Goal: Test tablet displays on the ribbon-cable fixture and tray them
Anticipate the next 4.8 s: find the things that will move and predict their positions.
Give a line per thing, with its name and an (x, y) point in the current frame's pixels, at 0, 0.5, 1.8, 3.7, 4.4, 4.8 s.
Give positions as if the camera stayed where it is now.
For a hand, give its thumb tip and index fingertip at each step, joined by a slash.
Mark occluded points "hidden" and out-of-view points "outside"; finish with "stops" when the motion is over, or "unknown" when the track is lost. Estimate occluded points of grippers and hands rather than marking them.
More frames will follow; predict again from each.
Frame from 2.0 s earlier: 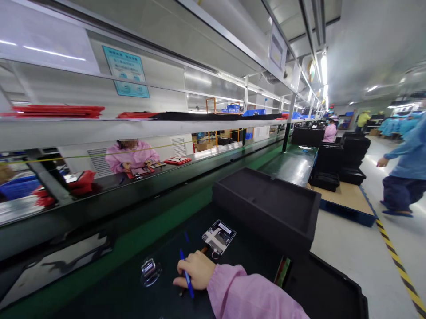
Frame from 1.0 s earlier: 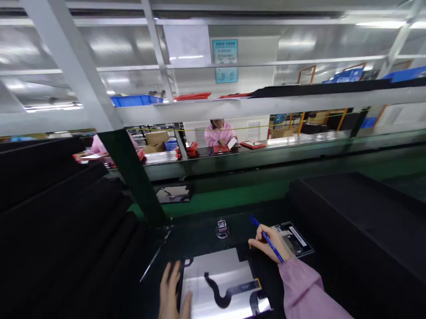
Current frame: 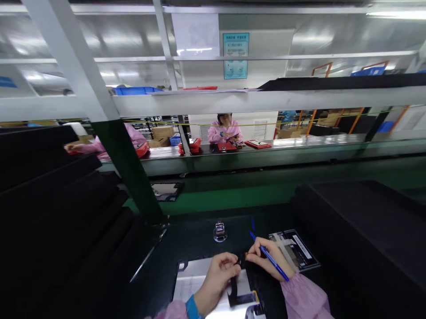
blue pen: (270, 257) (268, 260) (266, 263) (292, 247) (271, 265) (267, 260)
tablet display panel: (216, 289) (218, 293) (218, 295) (219, 300) (220, 256) (226, 252)
orange test ribbon cable: (250, 256) (248, 263) (249, 269) (261, 253) hidden hidden
left hand: (242, 264)/(234, 262) (248, 267)/(240, 264) (252, 275)/(239, 263) (187, 279)/(175, 281) (184, 245)/(185, 232) (198, 258)/(191, 240)
right hand: (243, 252)/(260, 255) (240, 264)/(259, 261) (239, 264)/(259, 265) (283, 234)/(283, 237) (256, 249)/(261, 234) (250, 264)/(265, 234)

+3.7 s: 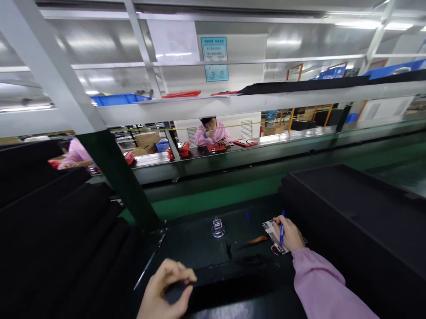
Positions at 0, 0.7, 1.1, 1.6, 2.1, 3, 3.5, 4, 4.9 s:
blue pen: (282, 229) (265, 246) (261, 243) (259, 242) (255, 229) (269, 234) (265, 253) (241, 259) (256, 233)
tablet display panel: (223, 282) (220, 247) (225, 244) (224, 241) (212, 255) (221, 248) (206, 245) (204, 247) (212, 247)
left hand: (192, 271)/(181, 275) (185, 242)/(185, 231) (199, 254)/(190, 239) (202, 253)/(191, 238) (163, 240)/(168, 237) (180, 285)/(188, 256) (179, 281)/(184, 260) (183, 282)/(188, 254) unknown
right hand: (274, 219)/(274, 222) (251, 236)/(254, 221) (247, 250)/(257, 221) (245, 248)/(255, 216) (235, 223)/(245, 222) (250, 225)/(263, 232) (242, 246)/(255, 249) (221, 247)/(234, 267) (232, 224)/(251, 228)

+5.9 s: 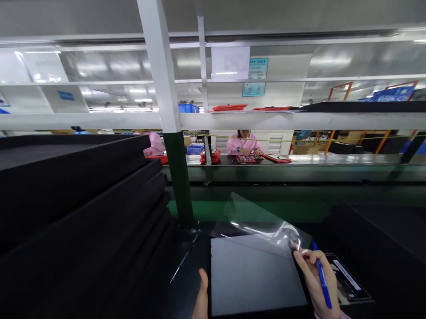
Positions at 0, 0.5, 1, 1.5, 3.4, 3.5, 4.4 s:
blue pen: (322, 277) (322, 275) (272, 267) (291, 293) (346, 316) outside outside
tablet display panel: (256, 273) (254, 272) (246, 274) (241, 270) (256, 302) (265, 317) outside
left hand: (200, 265)/(235, 275) (204, 261)/(240, 274) (203, 267)/(231, 276) (200, 268)/(225, 276) unknown
right hand: (296, 253)/(310, 264) (300, 249)/(307, 260) (261, 255)/(263, 260) (279, 275)/(275, 281) (307, 300)/(329, 300) (310, 315)/(336, 317) (342, 308)/(321, 306)

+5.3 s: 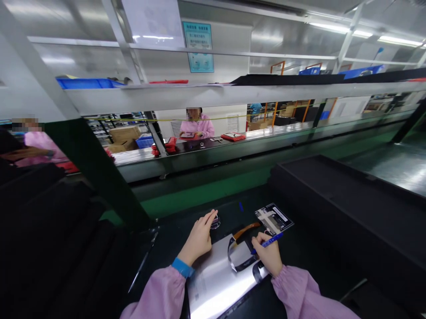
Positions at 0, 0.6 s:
blue pen: (267, 244) (257, 258)
orange test ribbon cable: (247, 229) (246, 238)
left hand: (203, 234)/(217, 210) (242, 248)/(239, 253)
right hand: (250, 233)/(260, 248) (242, 240)/(231, 235)

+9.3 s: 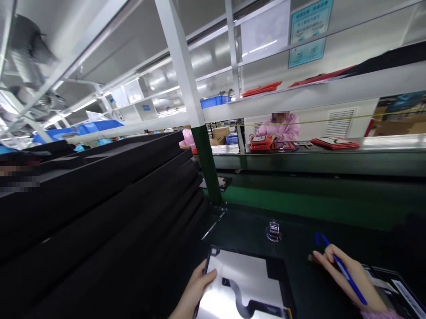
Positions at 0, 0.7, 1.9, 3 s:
tablet display panel: (245, 288) (270, 283) stops
orange test ribbon cable: hidden (309, 257) (316, 272) (314, 273)
left hand: (216, 264)/(217, 261) (251, 279)/(256, 266) (312, 276)/(301, 271) (310, 272)/(299, 269)

